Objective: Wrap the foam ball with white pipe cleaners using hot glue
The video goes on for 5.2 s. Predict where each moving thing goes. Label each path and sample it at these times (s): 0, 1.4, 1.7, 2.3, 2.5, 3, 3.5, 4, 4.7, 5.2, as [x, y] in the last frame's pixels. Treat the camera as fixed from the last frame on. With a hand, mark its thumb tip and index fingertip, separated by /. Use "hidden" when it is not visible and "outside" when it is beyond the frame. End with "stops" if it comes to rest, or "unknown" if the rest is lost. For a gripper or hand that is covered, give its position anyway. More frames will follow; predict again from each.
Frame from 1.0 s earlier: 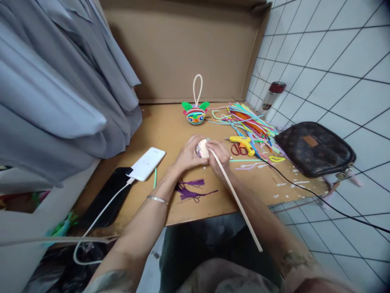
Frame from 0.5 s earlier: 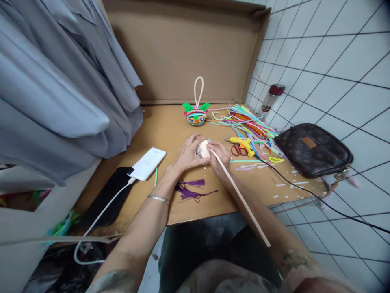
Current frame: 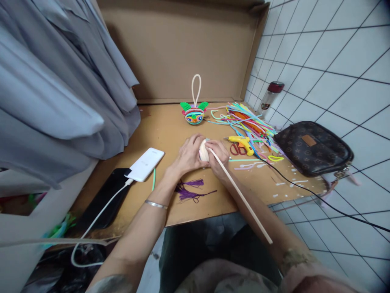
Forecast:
white pipe cleaner: [239, 193] [236, 188] [229, 190] [233, 192] [233, 192] [244, 194] [226, 193] [217, 198] [218, 199] [216, 202]

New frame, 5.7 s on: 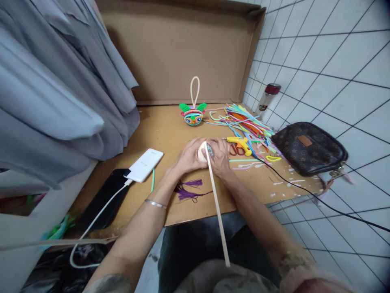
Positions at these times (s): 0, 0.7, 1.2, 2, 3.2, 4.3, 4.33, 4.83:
white pipe cleaner: [216, 202] [215, 201] [214, 201] [206, 188] [212, 176] [191, 178] [195, 178] [182, 175]
yellow hot glue gun: [241, 142] [241, 142] [241, 142] [241, 142] [240, 134] [241, 139] [241, 139] [237, 142]
left hand: [207, 162]/[208, 141] [209, 161]/[209, 143] [209, 161]/[208, 143] [205, 157]/[200, 139] [201, 154]/[195, 138] stops
right hand: [203, 148]/[204, 143] [204, 148]/[205, 144] [203, 149]/[204, 144] [208, 150]/[209, 148] [237, 143]/[246, 137] [238, 146]/[246, 142] stops

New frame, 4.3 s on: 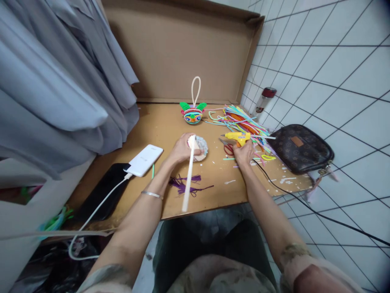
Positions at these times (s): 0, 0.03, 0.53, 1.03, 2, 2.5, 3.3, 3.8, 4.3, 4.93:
white pipe cleaner: [190, 174] [194, 174] [181, 171] [195, 166] [184, 152] [152, 166] [176, 176] [156, 175] [148, 169] [150, 172]
yellow hot glue gun: [239, 138] [239, 138] [235, 141] [248, 141] [218, 135] [219, 134] stops
right hand: [235, 145]/[243, 141] [234, 146]/[243, 142] [234, 147]/[242, 144] [244, 147]/[252, 145] [218, 141]/[221, 139] stops

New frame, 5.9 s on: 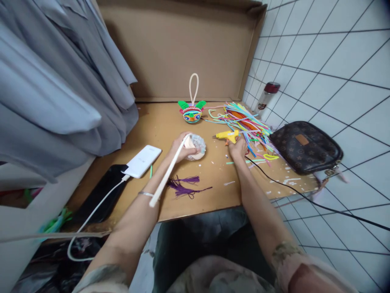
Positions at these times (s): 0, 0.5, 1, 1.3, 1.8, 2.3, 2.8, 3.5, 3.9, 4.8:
white pipe cleaner: [186, 173] [218, 176] [245, 159] [243, 156] [245, 161] [243, 169] [242, 168] stops
right hand: [228, 141]/[232, 140] [210, 144]/[213, 131] [206, 142]/[202, 142] [204, 143]/[201, 144] [202, 145]/[199, 148] [201, 147]/[198, 149] [200, 148]/[197, 149] [200, 147]/[198, 149] [200, 148]/[198, 149] [203, 145]/[201, 147]

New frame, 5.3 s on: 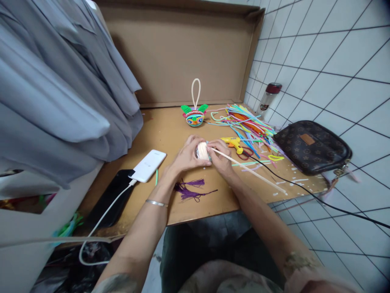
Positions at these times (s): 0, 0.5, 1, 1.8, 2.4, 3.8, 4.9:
white pipe cleaner: [247, 168] [248, 169] [233, 170] [203, 126] [185, 148] [191, 142] [202, 145]
yellow hot glue gun: [233, 143] [233, 143] [233, 143] [231, 140] [238, 129] [222, 137] [223, 137]
left hand: [211, 163]/[206, 142] [211, 168]/[207, 142] [207, 161]/[205, 140] [203, 151]/[194, 136] [205, 154]/[197, 138] [206, 156]/[200, 138] [206, 157]/[201, 139]
right hand: [208, 147]/[206, 150] [209, 146]/[207, 149] [209, 147]/[207, 144] [229, 144]/[238, 144] [236, 139]/[237, 138] [219, 144]/[226, 146] [219, 144]/[224, 146]

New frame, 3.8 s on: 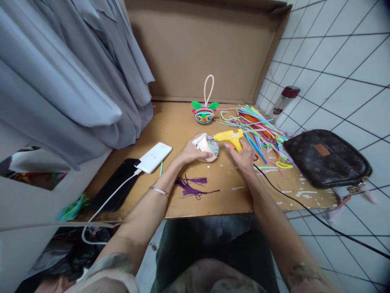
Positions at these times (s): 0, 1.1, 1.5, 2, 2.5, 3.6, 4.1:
white pipe cleaner: [199, 139] [209, 143] [212, 145] [204, 137] [200, 135] [206, 139] [212, 145]

